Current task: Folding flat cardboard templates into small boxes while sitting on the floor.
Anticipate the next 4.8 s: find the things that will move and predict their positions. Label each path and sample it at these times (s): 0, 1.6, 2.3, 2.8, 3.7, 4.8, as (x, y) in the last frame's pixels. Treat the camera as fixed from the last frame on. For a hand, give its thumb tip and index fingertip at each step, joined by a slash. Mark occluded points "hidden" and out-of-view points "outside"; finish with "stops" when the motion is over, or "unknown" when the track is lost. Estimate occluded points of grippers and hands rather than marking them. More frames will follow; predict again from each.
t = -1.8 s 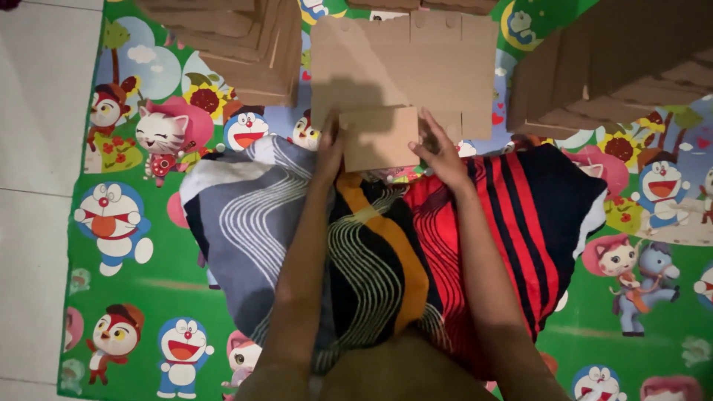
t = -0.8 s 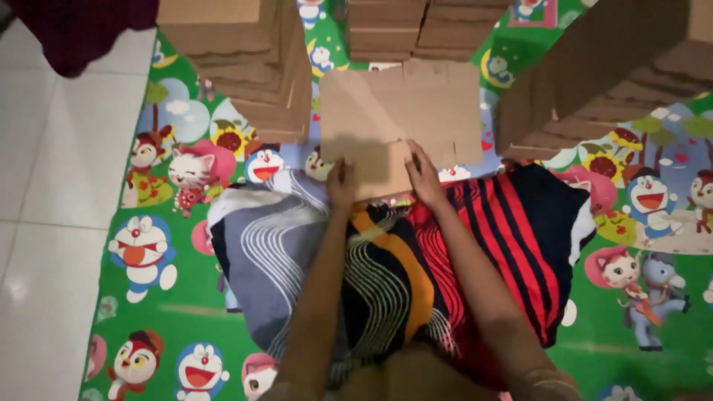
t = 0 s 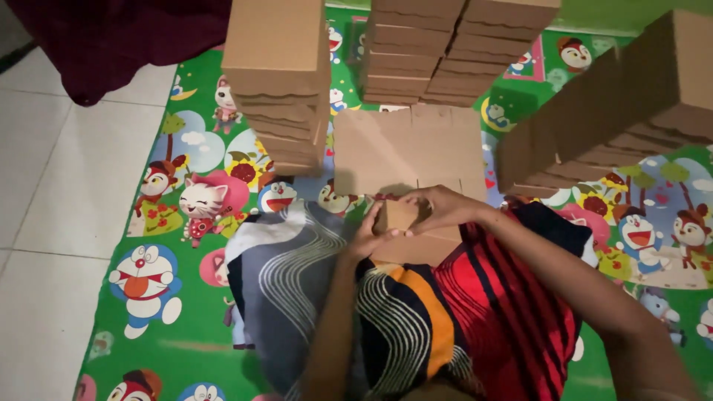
small folded cardboard box: (412, 232) (440, 27) (441, 199) (330, 186) (280, 192) (300, 176)
left hand: (406, 236)/(388, 199) (340, 186)/(289, 179) (320, 139)/(274, 141) (290, 177)/(284, 176) (291, 217)/(266, 203) (324, 139)/(290, 134)
right hand: (412, 239)/(404, 207) outside/(487, 3) (482, 194)/(467, 192) (361, 166)/(355, 158) (429, 228)/(425, 216) (402, 233)/(400, 222)

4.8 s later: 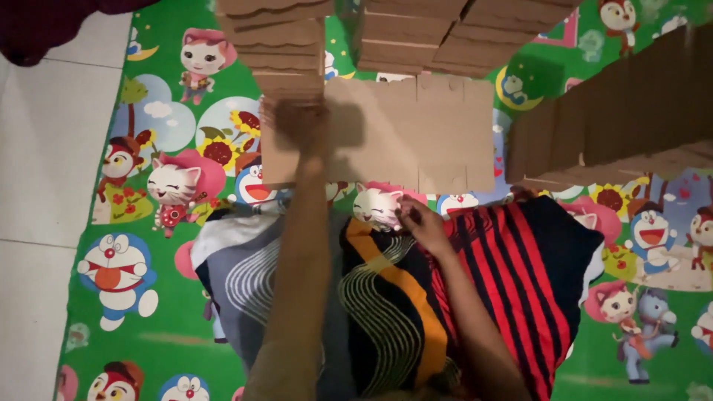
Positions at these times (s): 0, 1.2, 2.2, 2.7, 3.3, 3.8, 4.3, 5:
small folded cardboard box: (290, 147) (265, 159) (258, 153) stops
flat cardboard box template: (408, 134) (408, 134) (407, 137) (398, 150) (393, 143) (397, 140) (383, 143) (376, 152)
left hand: (318, 102)/(278, 95) (299, 129)/(253, 100) (327, 168)/(314, 156) (321, 174)/(318, 171) (323, 173)/(317, 171) (321, 168)/(321, 165) (336, 173)/(324, 170) (345, 189)/(328, 161)
right hand: (400, 215)/(398, 202) (412, 211)/(412, 194) (482, 176)/(493, 168) (417, 198)/(427, 179) (419, 162)/(436, 115) (425, 166)/(459, 151) (428, 149)/(425, 129) (386, 196)/(382, 177)

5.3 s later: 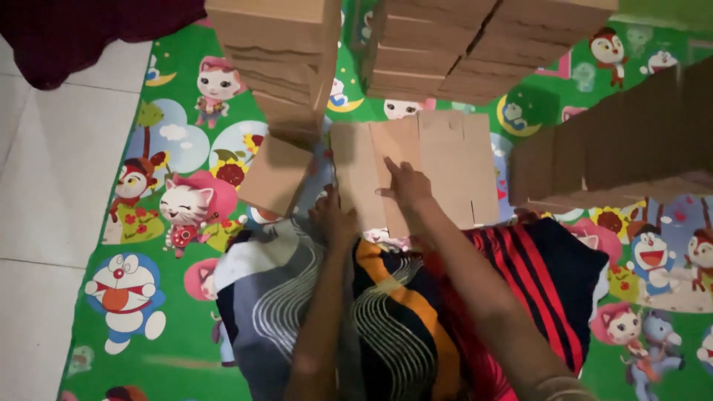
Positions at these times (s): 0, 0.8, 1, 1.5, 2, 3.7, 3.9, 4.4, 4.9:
flat cardboard box template: (382, 176) (383, 163) (389, 167) (401, 170) (397, 175) (390, 161) (390, 164) (389, 192) (396, 172)
left hand: (356, 210)/(339, 185) (358, 193)/(343, 170) (366, 191)/(355, 174) (357, 204)/(352, 173) (357, 219)/(341, 169) (422, 166)/(412, 145) (424, 174)/(423, 152) (428, 199)/(419, 175) (386, 164)/(399, 148)
right hand: (381, 191)/(386, 158) (379, 220)/(386, 188) (389, 228)/(389, 196) (476, 216)/(484, 186) (439, 229)/(440, 200) (433, 212)/(433, 195) (429, 218)/(429, 190) (427, 204)/(422, 183) (461, 203)/(448, 187)

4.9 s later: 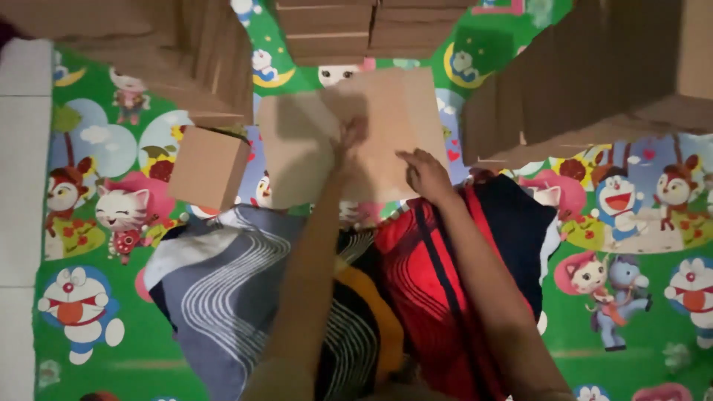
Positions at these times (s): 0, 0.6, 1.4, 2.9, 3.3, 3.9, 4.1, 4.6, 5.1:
flat cardboard box template: (343, 139) (345, 138) (326, 150) (348, 135) (348, 139) (357, 131) (359, 139) (356, 136) (362, 153)
left hand: (335, 130)/(346, 110) (380, 181)/(358, 154) (333, 181)/(328, 172) (371, 159)/(368, 134) (387, 161)/(369, 133) (338, 202)/(331, 151) (351, 208)/(351, 174) (353, 207)/(353, 189) (326, 233)/(322, 193)
right hand: (412, 166)/(398, 150) (421, 176)/(427, 149) (415, 185)/(413, 174) (391, 164)/(405, 152) (391, 171)/(400, 158) (383, 179)/(384, 175) (376, 187)/(374, 176) (371, 197)/(368, 188) (366, 186)/(376, 189)

